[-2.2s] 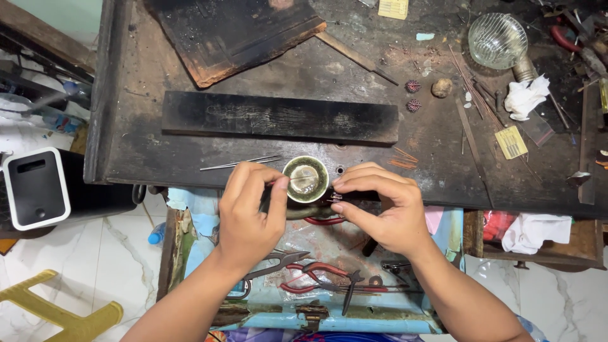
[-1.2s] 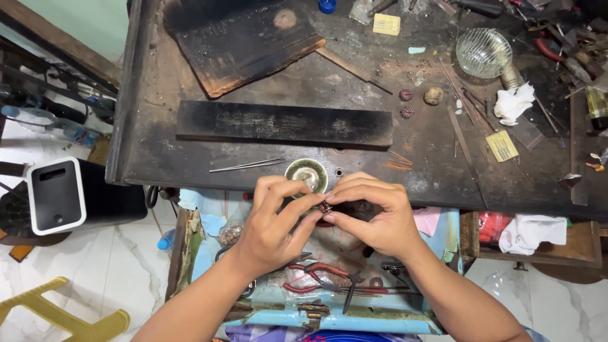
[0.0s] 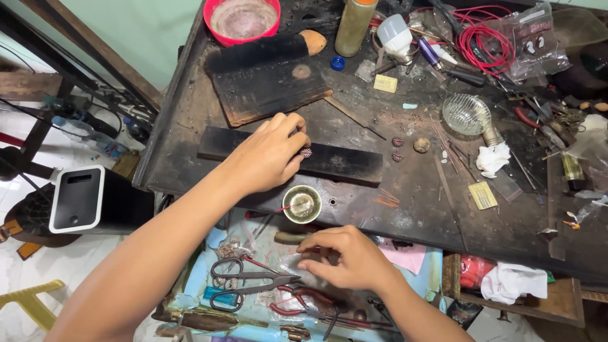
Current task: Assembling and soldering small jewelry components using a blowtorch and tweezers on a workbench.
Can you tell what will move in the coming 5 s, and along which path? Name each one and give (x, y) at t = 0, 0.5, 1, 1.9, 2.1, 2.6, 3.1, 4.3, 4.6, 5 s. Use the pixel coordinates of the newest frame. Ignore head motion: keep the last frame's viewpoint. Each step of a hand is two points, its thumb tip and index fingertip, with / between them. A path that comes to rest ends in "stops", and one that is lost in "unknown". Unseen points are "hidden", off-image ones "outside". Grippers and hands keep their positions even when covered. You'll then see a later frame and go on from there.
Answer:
metal blowtorch: hidden hidden hidden hidden hidden (40, 130) (215, 220) (351, 241) (343, 230) (337, 251)
teal lighter: (220, 296) (220, 296) (220, 296) (220, 296) (220, 296) (220, 296) (220, 296) (215, 270) (253, 258) (316, 237)
blue-lined tool drawer: (304, 283) (304, 283) (304, 283) (310, 272) (309, 264) stops
left hand: (303, 157)/(302, 146) (303, 159)/(303, 146) (306, 161)/(306, 146) (101, 108)/(114, 113) (154, 111)/(159, 113) (63, 151)/(75, 156) (200, 253)/(213, 247) (198, 254)/(234, 242) (249, 234)/(258, 228) (308, 189)/(334, 210)
right hand: (300, 265)/(301, 254) (298, 267)/(298, 257) (296, 271)/(296, 261) (282, 312)/(274, 319) (284, 306)/(285, 290) (251, 288)/(241, 277) (242, 279)/(230, 259) (324, 291)/(317, 281) (319, 285)/(315, 265) (318, 309)/(348, 269)

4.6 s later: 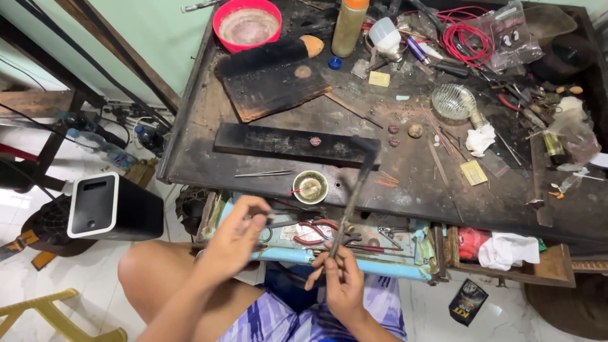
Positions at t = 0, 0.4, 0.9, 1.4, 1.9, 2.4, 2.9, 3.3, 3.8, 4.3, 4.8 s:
metal blowtorch: (348, 213) (344, 230) (346, 232) (336, 234) (330, 238) (331, 240) (310, 230) (290, 204) (279, 209) (271, 197) (280, 196)
teal lighter: (270, 229) (327, 200) (329, 205) (327, 202) (325, 199) (322, 198) (268, 232) stops
left hand: (264, 215)/(271, 212) (315, 172)/(339, 190) (324, 185)/(337, 205) (306, 221)/(306, 246) (321, 177)/(333, 196) (317, 178)/(331, 197) (302, 261)/(297, 241) (280, 236)/(280, 213) (272, 240)/(270, 222) (268, 231)/(265, 214) (276, 227)/(273, 210)
right hand: (329, 263)/(324, 246) (329, 284)/(355, 246) (331, 291)/(356, 250) (322, 287)/(346, 244) (318, 294)/(343, 253) (316, 296)/(342, 253) (301, 281)/(323, 235) (321, 253)/(318, 222) (346, 229)/(336, 216) (349, 227)/(349, 234) (362, 214)/(354, 221)

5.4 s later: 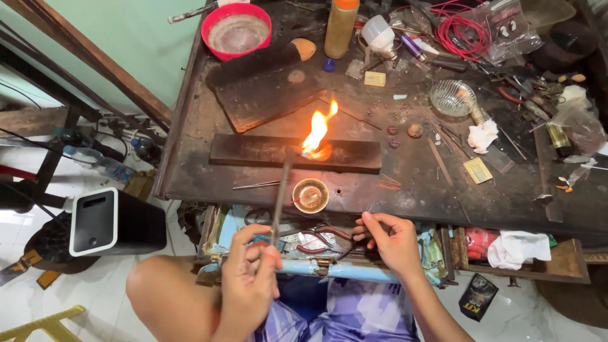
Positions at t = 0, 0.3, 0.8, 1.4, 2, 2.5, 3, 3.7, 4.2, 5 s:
metal blowtorch: (276, 217) (286, 211) (276, 209) (292, 203) (281, 209) (271, 208) (274, 207) (293, 207) (295, 211) (287, 203)
left hand: (274, 246)/(270, 229) (277, 245)/(275, 227) (270, 243)/(269, 224) (281, 239)/(281, 220) (275, 250)/(276, 232) (267, 243)/(265, 226) (269, 246)/(268, 228) (282, 246)/(283, 227) (284, 250)/(285, 231) (279, 240)/(279, 220)

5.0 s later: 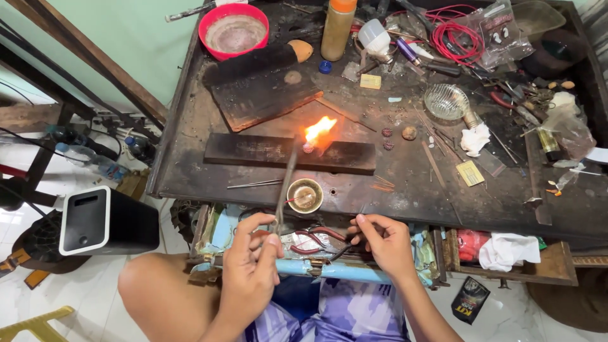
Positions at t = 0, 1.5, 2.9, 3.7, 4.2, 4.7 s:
metal blowtorch: (281, 204) (278, 212) (288, 213) (292, 209) (290, 214) (294, 215)
left hand: (273, 241)/(273, 221) (269, 250)/(270, 233) (278, 253)/(279, 235) (282, 247)/(285, 229) (278, 257)/(280, 238) (282, 256)/(285, 239)

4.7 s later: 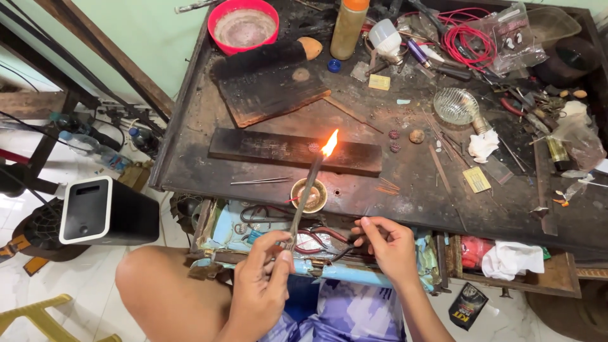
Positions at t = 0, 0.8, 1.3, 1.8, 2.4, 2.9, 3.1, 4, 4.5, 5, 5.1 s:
metal blowtorch: (298, 214) (269, 199) (269, 211) (305, 221) (259, 210) (270, 198) (266, 209) (293, 203) (291, 216) (277, 211) (267, 203)
left hand: (284, 254)/(288, 237) (259, 228)/(258, 212) (261, 251)/(261, 233) (290, 263)/(295, 246) (254, 242)/(251, 226) (264, 227)/(261, 212) (261, 244)/(259, 227) (281, 242)/(283, 224) (282, 258)/(282, 240) (272, 249)/(270, 232) (262, 238)/(260, 224)

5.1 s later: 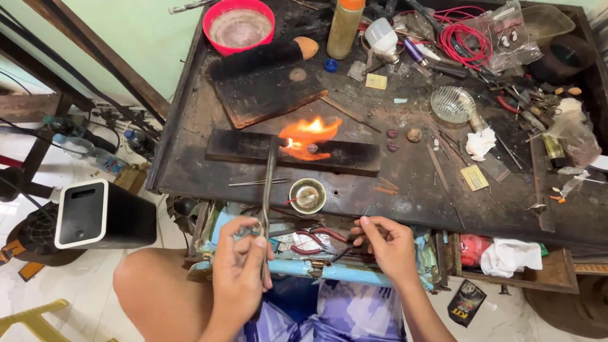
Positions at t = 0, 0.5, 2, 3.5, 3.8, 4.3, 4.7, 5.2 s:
metal blowtorch: (266, 204) (263, 206) (254, 214) (296, 228) (287, 209) (264, 204) (268, 209) (275, 216)
left hand: (262, 240)/(259, 225) (257, 240)/(255, 226) (252, 247)/(245, 231) (291, 277)/(288, 263) (283, 245)/(279, 230) (261, 244)/(255, 228) (266, 243)/(260, 229) (272, 251)/(268, 234)

